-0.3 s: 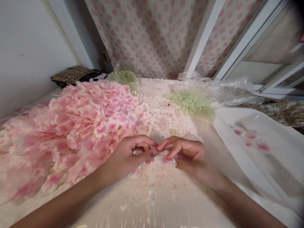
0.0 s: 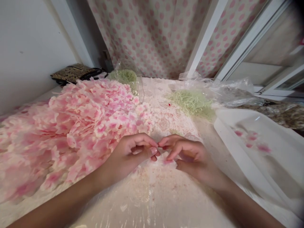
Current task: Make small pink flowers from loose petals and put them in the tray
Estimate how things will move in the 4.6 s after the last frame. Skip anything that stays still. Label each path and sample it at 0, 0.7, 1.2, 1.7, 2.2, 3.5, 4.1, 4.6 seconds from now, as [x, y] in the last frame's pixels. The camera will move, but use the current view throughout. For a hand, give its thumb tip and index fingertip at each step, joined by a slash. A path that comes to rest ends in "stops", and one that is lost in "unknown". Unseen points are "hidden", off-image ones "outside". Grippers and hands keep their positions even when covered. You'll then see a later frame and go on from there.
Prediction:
small pink flower: [165, 159] [166, 163] [166, 166] [165, 171] [167, 150] hidden hidden hidden
left hand: [158, 149]/[158, 151] [162, 158]/[161, 162] [162, 163]/[161, 167] [158, 169]/[157, 175] [151, 148]/[159, 148] [153, 147]/[155, 155] [145, 144]/[146, 150] [136, 141]/[136, 141]
right hand: [169, 163]/[169, 163] [166, 163]/[167, 165] [166, 166]/[166, 167] [164, 170]/[166, 177] [165, 153]/[169, 152] [182, 137]/[176, 138] [182, 139]/[180, 143] [183, 140]/[173, 140]

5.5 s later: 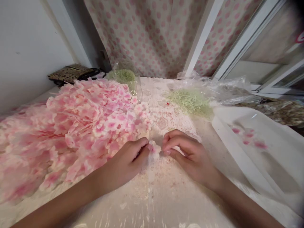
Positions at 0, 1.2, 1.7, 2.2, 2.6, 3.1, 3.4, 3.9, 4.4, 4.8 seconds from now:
small pink flower: [154, 149] [164, 151] [165, 154] [166, 152] [174, 156] [163, 156] [161, 154] [163, 156] [169, 158] [165, 164]
left hand: [151, 147]/[145, 159] [133, 134]/[133, 134] [130, 136]/[136, 133] [137, 135]/[137, 134] [144, 153]/[153, 157] [157, 162]/[154, 155] [160, 156]/[156, 160] [159, 157]/[155, 165] [153, 146]/[157, 152] [157, 153]/[153, 160]
right hand: [166, 149]/[165, 154] [170, 150]/[164, 151] [172, 151]/[165, 155] [173, 149]/[166, 151] [171, 160]/[172, 155] [165, 159]/[163, 161] [167, 158]/[163, 161] [165, 158]/[164, 161] [172, 155]/[169, 157] [168, 164]/[164, 168]

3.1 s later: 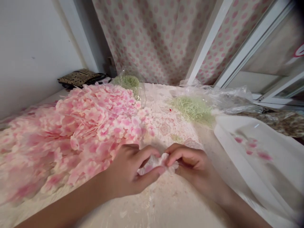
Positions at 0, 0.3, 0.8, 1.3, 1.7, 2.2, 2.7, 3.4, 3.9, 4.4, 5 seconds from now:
small pink flower: [167, 162] [165, 160] [167, 162] [173, 165] [168, 170] [170, 172] [169, 174] [174, 149] [172, 159] hidden hidden
left hand: [161, 168]/[158, 161] [164, 162]/[160, 166] [163, 163]/[158, 171] [158, 152]/[160, 157] [161, 159]/[157, 166] [164, 163]/[161, 172] [161, 170]/[159, 177] [156, 159]/[165, 147] [159, 150]/[157, 165] [155, 150]/[158, 150] [154, 168]/[151, 171]
right hand: [169, 166]/[168, 167] [171, 164]/[167, 167] [169, 165]/[168, 167] [175, 161]/[173, 164] [172, 171]/[168, 175] [176, 170]/[168, 173] [172, 172]/[168, 176] [175, 150]/[175, 150] [173, 159]/[173, 158] [270, 140]/[269, 118] [183, 146]/[179, 148]

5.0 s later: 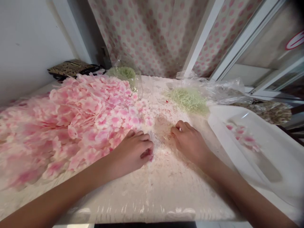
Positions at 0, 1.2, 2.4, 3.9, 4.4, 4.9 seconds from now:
left hand: [151, 154]/[148, 156] [158, 145]/[159, 147] [162, 148]/[160, 154] [157, 146]/[165, 146] [158, 153]/[168, 149] [149, 148]/[165, 144]
right hand: [178, 134]/[174, 136] [162, 149]/[163, 150] [163, 148]/[164, 138] [164, 145]/[166, 148] [164, 150]/[167, 150] [166, 151]/[167, 150]

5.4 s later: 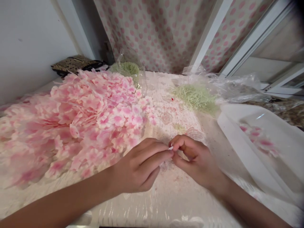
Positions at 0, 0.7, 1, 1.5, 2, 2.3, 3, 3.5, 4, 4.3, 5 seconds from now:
small pink flower: [170, 153] [176, 143] [177, 142] [177, 144] [171, 149] [169, 150] [167, 154] [170, 153] [167, 211] [178, 192] [183, 164]
left hand: [157, 161]/[175, 155] [143, 139]/[144, 143] [147, 146]/[146, 147] [156, 124]/[161, 126] [161, 146]/[173, 148] [164, 150]/[169, 149] [160, 152]/[171, 153] [167, 172]/[180, 175] [170, 137]/[174, 138] [177, 139]/[176, 141] [171, 160]/[171, 167]
right hand: [172, 154]/[175, 155] [178, 140]/[176, 144] [178, 142]/[176, 141] [179, 142]/[178, 145] [174, 147]/[173, 148] [173, 152]/[170, 154] [168, 156]/[168, 158] [168, 159]/[166, 154] [171, 214]/[164, 220] [178, 194]/[180, 199] [183, 161]/[182, 168]

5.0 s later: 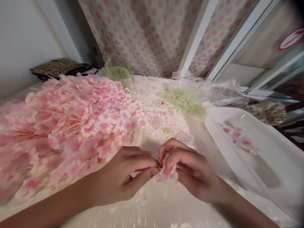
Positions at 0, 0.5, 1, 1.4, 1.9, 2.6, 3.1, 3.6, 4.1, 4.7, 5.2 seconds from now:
small pink flower: [168, 173] [164, 176] [164, 175] [162, 158] [161, 159] hidden hidden hidden hidden hidden hidden
pink and white petal: hidden hidden hidden hidden hidden hidden hidden [145, 125] [163, 140] [156, 159] [155, 165]
thin green stem: hidden hidden hidden hidden hidden hidden hidden [164, 140] [167, 144] [166, 143] [169, 145]
left hand: [157, 169]/[158, 177] [152, 174]/[149, 185] [151, 176]/[152, 187] [150, 159]/[161, 157] [153, 167]/[159, 173] [149, 151]/[148, 161] [140, 126]/[135, 130] [142, 123]/[141, 126] [160, 140]/[154, 145] [156, 155]/[145, 164] [132, 124]/[132, 123]
right hand: [168, 171]/[166, 179] [165, 174]/[163, 180] [160, 174]/[161, 180] [163, 157]/[165, 158] [159, 162]/[163, 158] [175, 139]/[173, 141] [181, 141]/[173, 142] [169, 143]/[167, 144] [166, 148]/[172, 153] [168, 150]/[175, 153] [169, 146]/[175, 147]

